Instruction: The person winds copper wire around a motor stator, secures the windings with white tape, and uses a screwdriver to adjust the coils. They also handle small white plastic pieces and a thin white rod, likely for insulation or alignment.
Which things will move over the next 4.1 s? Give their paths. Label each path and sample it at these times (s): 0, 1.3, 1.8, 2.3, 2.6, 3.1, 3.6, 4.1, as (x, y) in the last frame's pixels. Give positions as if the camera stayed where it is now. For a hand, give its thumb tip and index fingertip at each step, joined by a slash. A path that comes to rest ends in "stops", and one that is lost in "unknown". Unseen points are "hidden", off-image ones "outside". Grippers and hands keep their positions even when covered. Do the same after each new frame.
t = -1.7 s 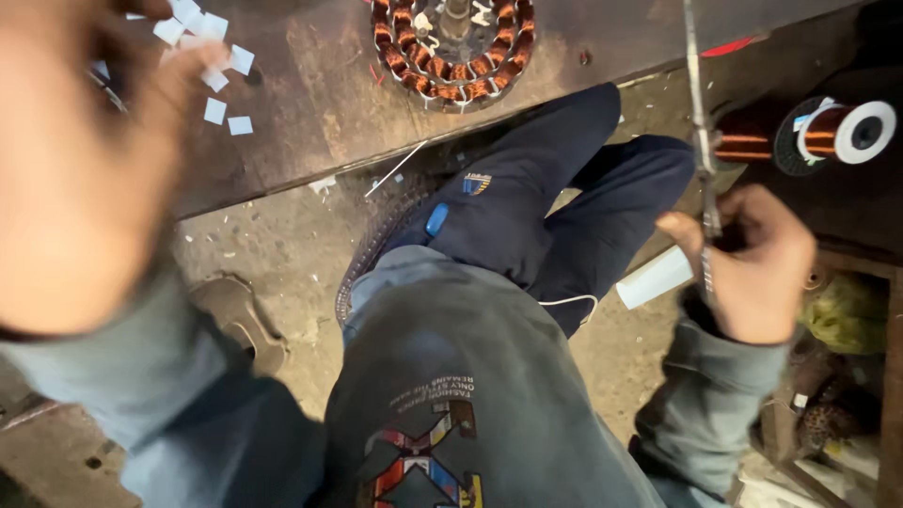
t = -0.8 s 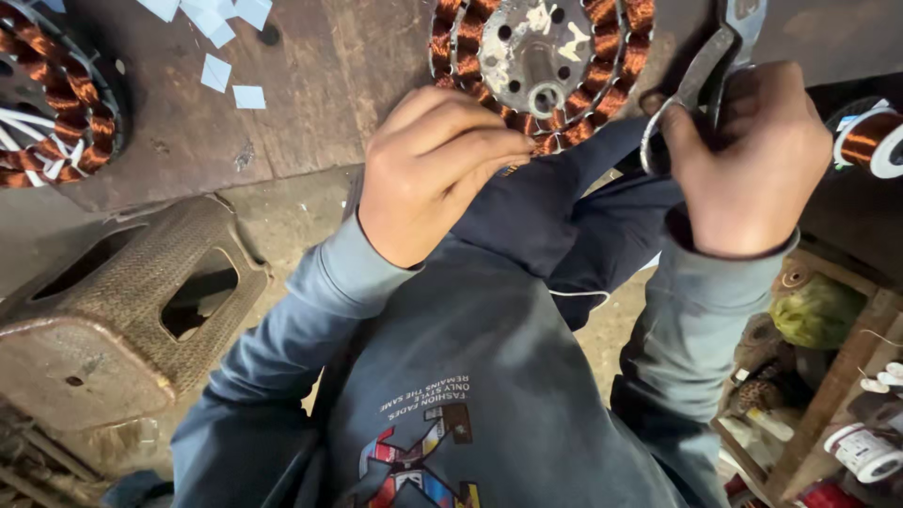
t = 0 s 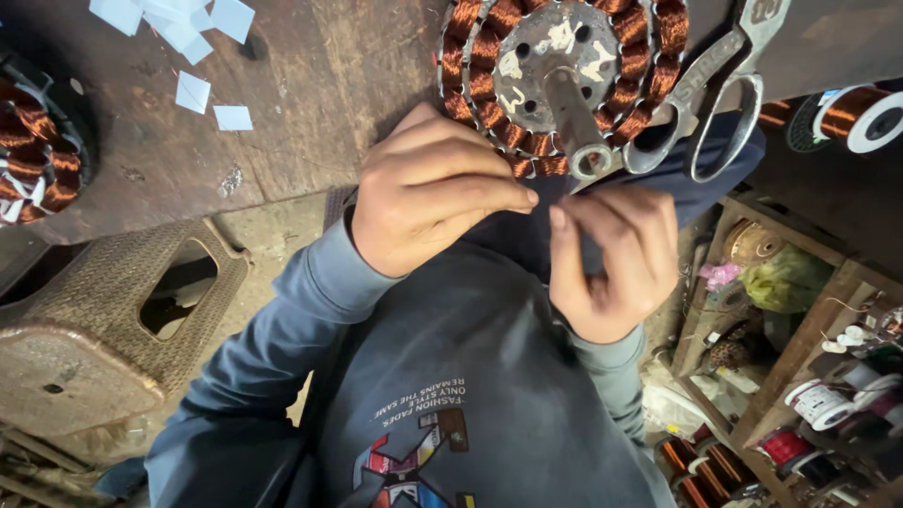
copper-wound motor stator with metal shaft: (562, 68) (567, 21) (567, 21) (568, 7) (564, 7) (570, 28) (574, 24) (569, 32)
left hand: (510, 209)/(526, 191) (500, 332)/(537, 309) (510, 149)/(511, 68) (523, 164)/(533, 102) (522, 164)/(529, 109) (527, 149)/(557, 105) (520, 154)/(562, 108) (517, 157)/(552, 115)
right hand: (557, 203)/(571, 200) (538, 291)/(554, 280) (651, 162)/(682, 146) (581, 108)/(588, 81) (604, 109)/(621, 104) (599, 119)/(620, 118) (591, 134)/(627, 120) (582, 119)/(594, 105)

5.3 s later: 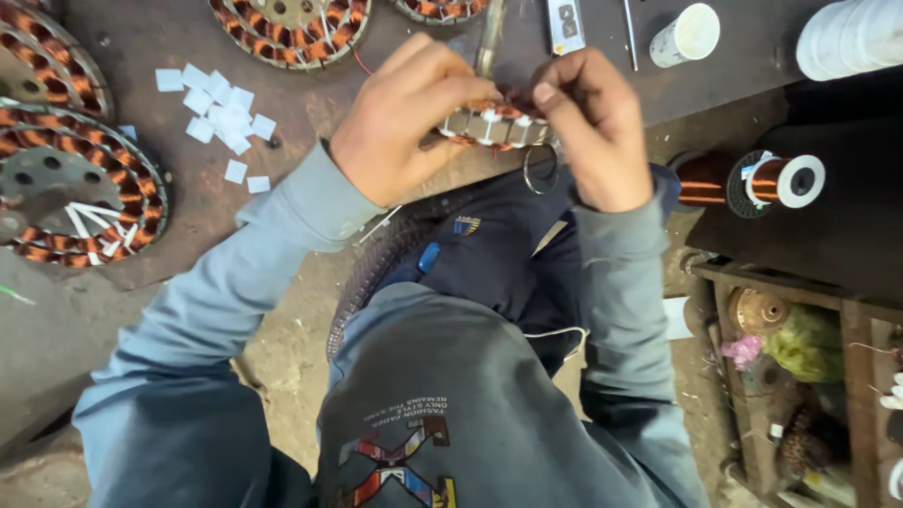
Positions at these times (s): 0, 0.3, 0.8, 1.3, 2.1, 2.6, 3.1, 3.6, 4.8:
copper-wound motor stator with metal shaft: (497, 124) (563, 249) (574, 381) (566, 383) (551, 381) stops
left hand: (461, 147)/(486, 91) (545, 271)/(566, 167) (567, 389)/(557, 312) (568, 384)/(551, 325) (555, 373)/(562, 345) (556, 373)/(562, 347) (559, 369)/(562, 342) (554, 376)/(560, 346) (555, 377)/(562, 347)
right hand: (539, 91)/(540, 93) (628, 195)/(610, 186) (600, 332)/(583, 324) (585, 349)/(570, 341) (565, 346)/(553, 336) (561, 344)/(548, 334) (554, 337)/(540, 328) (556, 335)/(542, 325) (553, 330)/(538, 322)

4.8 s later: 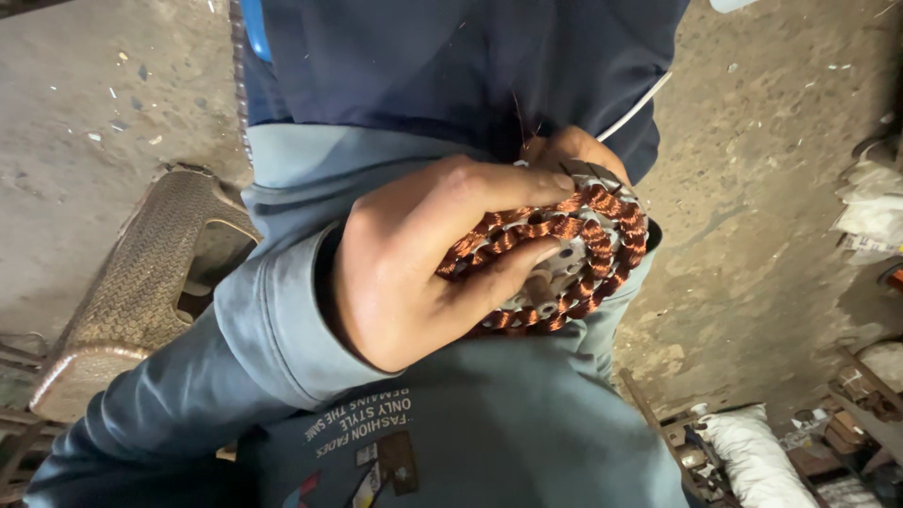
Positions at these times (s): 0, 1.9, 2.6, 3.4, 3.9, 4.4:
copper-wound motor stator with metal shaft: (547, 251) hidden (498, 336) (512, 321) (495, 299) (500, 289)
black-handled screwdriver: hidden outside (740, 274) (723, 375) (697, 350) (705, 269)
right hand: (566, 137)/(542, 125) outside (697, 285)/(737, 236) (680, 354)/(758, 338) (665, 324)/(736, 300) (662, 263)/(707, 233)

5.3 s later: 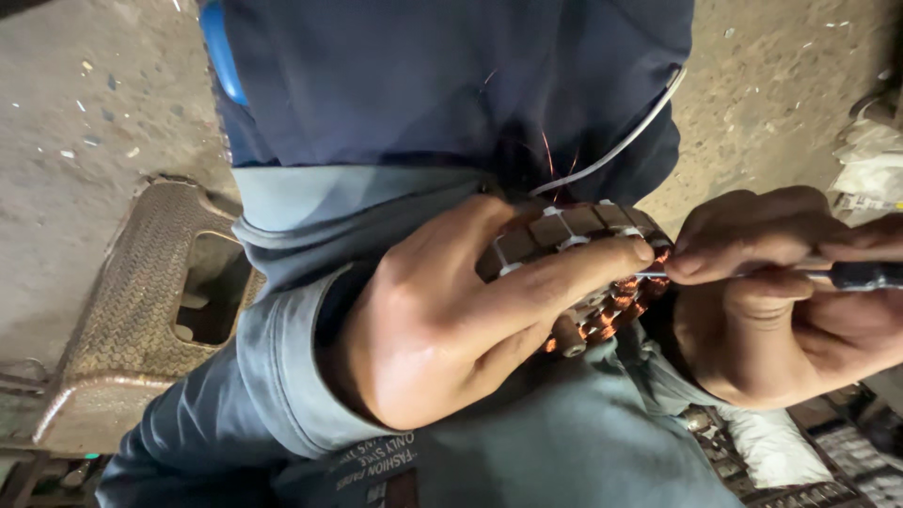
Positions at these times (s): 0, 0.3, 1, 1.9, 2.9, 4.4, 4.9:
copper-wound motor stator with metal shaft: (571, 278) (572, 283) (578, 286) (573, 281) (570, 282) (679, 383) (504, 273)
black-handled screwdriver: (825, 277) (824, 260) (786, 260) (848, 252) (784, 280) outside outside
left hand: (555, 290)/(619, 249) (543, 292)/(622, 254) (553, 300)/(634, 258) (553, 291)/(630, 252) (547, 303)/(633, 264) (677, 433)/(807, 455) (491, 332)/(520, 339)
right hand: (789, 275)/(828, 220) (793, 259)/(833, 215) (733, 268)/(838, 219) (799, 261)/(836, 212) (691, 256)/(786, 223) outside outside

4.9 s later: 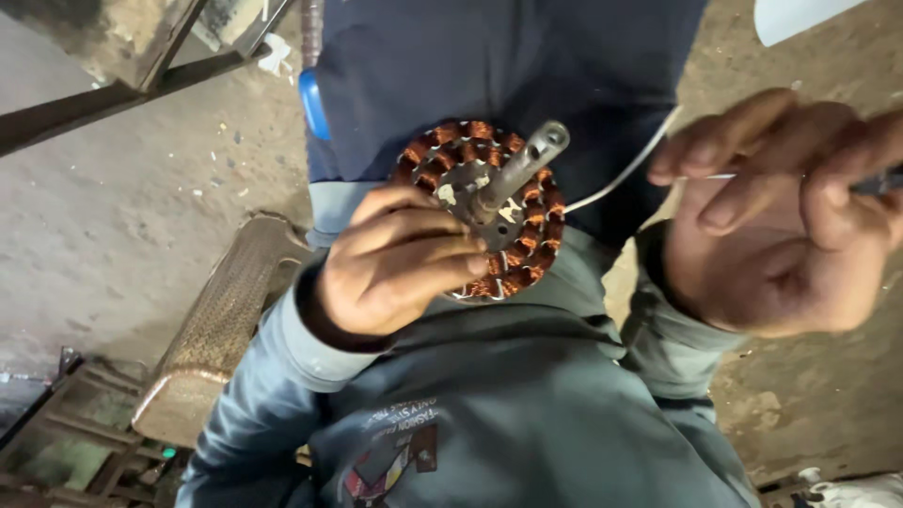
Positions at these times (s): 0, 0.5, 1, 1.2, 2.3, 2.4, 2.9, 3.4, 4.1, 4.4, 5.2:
copper-wound motor stator with metal shaft: (477, 212) (456, 200) (430, 190) (429, 189) (435, 187) (437, 182) (434, 182) (426, 181) (424, 184) (424, 183) (414, 178)
black-handled screwdriver: (854, 181) (538, 245) (497, 214) (492, 212) (487, 225) (487, 224) (673, 157) (574, 221) (574, 207) (553, 210) (572, 110)
left hand: (473, 269)/(487, 259) (428, 247)/(447, 211) (428, 226)/(418, 195) (428, 220)/(415, 194) (417, 208)/(419, 193) (419, 211)/(419, 194) (418, 214)/(415, 195) (416, 218)/(419, 198) (411, 215)/(415, 197) (412, 220)/(417, 195) (415, 289)/(436, 176)
right hand: (838, 172)/(816, 147) (535, 256)/(508, 228) (500, 221)/(491, 200) (488, 216)/(487, 194) (497, 227)/(483, 202) (500, 229)/(484, 202) (600, 199)/(609, 189) (506, 233)/(512, 209) (509, 230)/(515, 208) (490, 215)/(489, 204) (562, 117)/(569, 88)

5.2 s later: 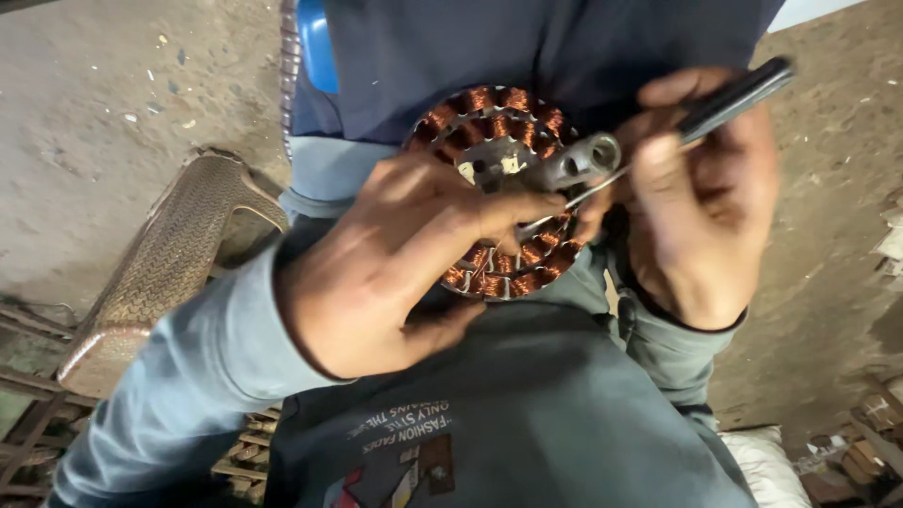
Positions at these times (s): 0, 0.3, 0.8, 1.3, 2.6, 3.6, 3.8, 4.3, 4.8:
copper-wound motor stator with metal shaft: (497, 190) (504, 196) (502, 200) (508, 199) (503, 199) (464, 217) stops
black-handled screwdriver: (677, 137) (636, 119) (574, 111) (571, 115) (625, 183) (547, 272) (545, 263) (557, 257) (578, 251)
left hand: (466, 312)/(544, 200) (476, 313)/(519, 197) (479, 312)/(519, 203) (473, 311)/(521, 215) (466, 307)/(496, 230) (460, 311)/(471, 231) stops
right hand: (671, 145)/(673, 110) (600, 140)/(667, 23) (565, 140)/(585, 4) (552, 151)/(583, 27) (586, 178)/(670, 125) (531, 274)/(514, 244) (541, 276)/(525, 243) (542, 268)/(527, 242) (537, 258)/(532, 238)

